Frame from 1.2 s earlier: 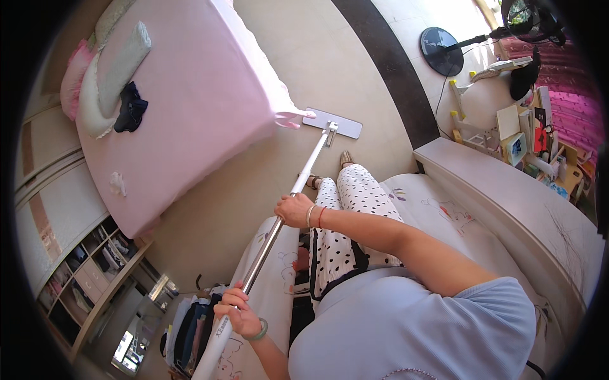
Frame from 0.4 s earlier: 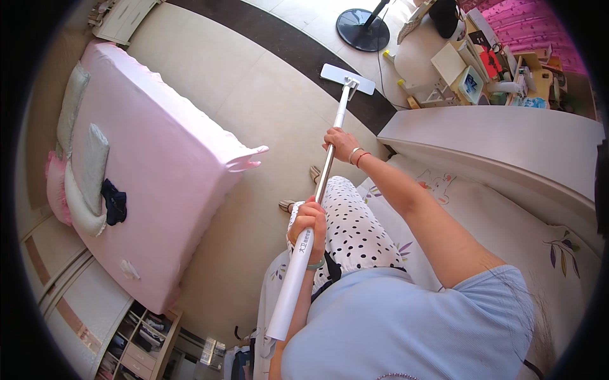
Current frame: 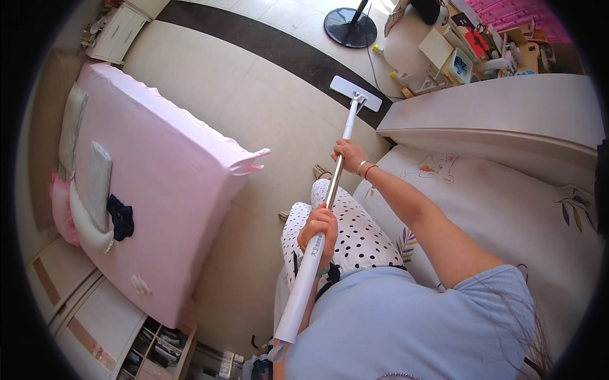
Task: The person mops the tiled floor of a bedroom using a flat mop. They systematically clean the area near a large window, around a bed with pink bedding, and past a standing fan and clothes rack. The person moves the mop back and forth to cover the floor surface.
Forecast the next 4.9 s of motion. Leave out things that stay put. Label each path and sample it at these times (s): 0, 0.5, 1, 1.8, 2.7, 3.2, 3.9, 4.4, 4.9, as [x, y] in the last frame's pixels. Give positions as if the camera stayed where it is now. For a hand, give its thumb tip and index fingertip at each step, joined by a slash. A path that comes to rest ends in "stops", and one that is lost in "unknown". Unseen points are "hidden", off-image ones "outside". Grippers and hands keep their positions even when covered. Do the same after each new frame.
white flat mop: [337, 176] [307, 230] [246, 269] [312, 221] [288, 254] [255, 262] [301, 232] [232, 278] [288, 245]
left hand: [333, 219]/[329, 230] [297, 284]/[290, 292] [218, 349]/[217, 353] [287, 273]/[283, 279] [260, 311]/[258, 318] [216, 337]/[216, 339] [284, 269]/[279, 276] [198, 335]/[199, 338] [265, 286]/[262, 291]
right hand: [333, 155]/[338, 156] [306, 209]/[307, 209] [241, 273]/[244, 271] [313, 201]/[317, 202] [286, 236]/[286, 235] [250, 263]/[251, 261] [304, 211]/[310, 211] [227, 277]/[232, 277] [293, 228]/[295, 227]

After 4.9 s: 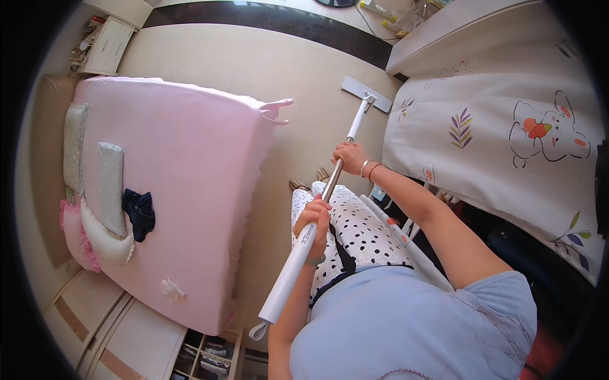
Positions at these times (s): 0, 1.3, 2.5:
white flat mop: [337, 172] [295, 210] [253, 271]
left hand: [324, 213]/[321, 221] [278, 308]/[266, 312] [238, 340]/[239, 344]
right hand: [334, 165]/[336, 164] [279, 226]/[282, 225] [259, 273]/[258, 271]

